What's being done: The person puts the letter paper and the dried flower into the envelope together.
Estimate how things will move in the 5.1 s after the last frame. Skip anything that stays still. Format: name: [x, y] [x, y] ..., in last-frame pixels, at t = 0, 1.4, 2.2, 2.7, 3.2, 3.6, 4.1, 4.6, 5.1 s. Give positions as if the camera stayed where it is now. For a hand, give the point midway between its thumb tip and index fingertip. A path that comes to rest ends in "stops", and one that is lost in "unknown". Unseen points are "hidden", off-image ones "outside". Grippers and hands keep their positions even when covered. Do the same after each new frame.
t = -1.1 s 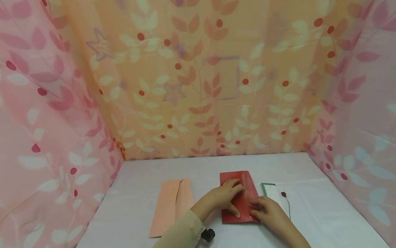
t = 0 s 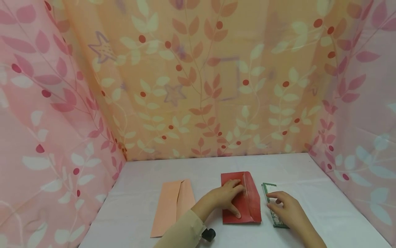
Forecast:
green-bordered white letter paper: [274, 205] [276, 205] [275, 205] [275, 205] [276, 206] [276, 206] [275, 204] [270, 198] [262, 194]
right hand: [267, 202] [279, 210] [281, 208] [281, 209] [282, 211] [280, 209] [282, 203] [278, 198] [269, 193]

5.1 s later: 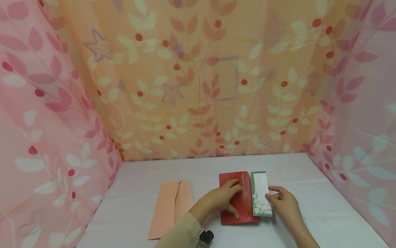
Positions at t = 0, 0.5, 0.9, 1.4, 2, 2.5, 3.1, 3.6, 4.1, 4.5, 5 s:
green-bordered white letter paper: [261, 194] [252, 196] [249, 197] [247, 198] [247, 198] [246, 197] [245, 196] [244, 196] hidden hidden hidden
right hand: [268, 194] [258, 195] [254, 197] [251, 194] [250, 195] [249, 197] [246, 197] [244, 196] [241, 196] [240, 195] [246, 193]

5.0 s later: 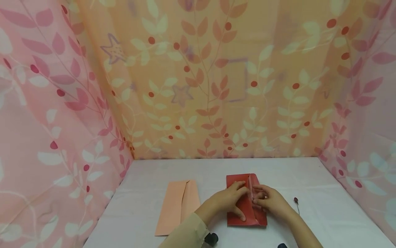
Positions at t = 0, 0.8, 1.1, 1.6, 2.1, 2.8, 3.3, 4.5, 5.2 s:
dried red flower with stem: [298, 207] [298, 207] [298, 207] [298, 207] [298, 207] [296, 208] [297, 208] [297, 205] [287, 197]
right hand: [254, 195] [270, 196] [274, 198] [284, 199] [294, 200] [299, 209] [298, 212] [299, 212] [290, 204]

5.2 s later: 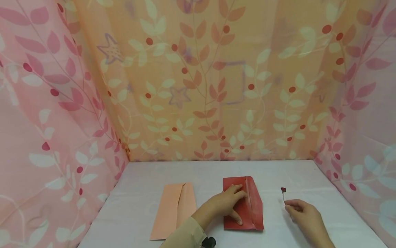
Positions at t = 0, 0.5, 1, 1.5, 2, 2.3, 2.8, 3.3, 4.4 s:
dried red flower with stem: [284, 199] [276, 198] [266, 197] [256, 200] [251, 199] [248, 198] [246, 198] hidden hidden
right hand: [286, 206] [278, 205] [267, 204] [258, 207] [253, 205] [249, 204] [246, 203] [245, 205] [243, 207]

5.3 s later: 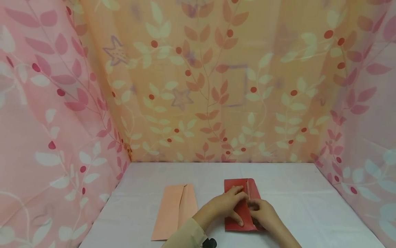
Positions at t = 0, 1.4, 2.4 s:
right hand: [246, 209] [258, 213] [259, 215]

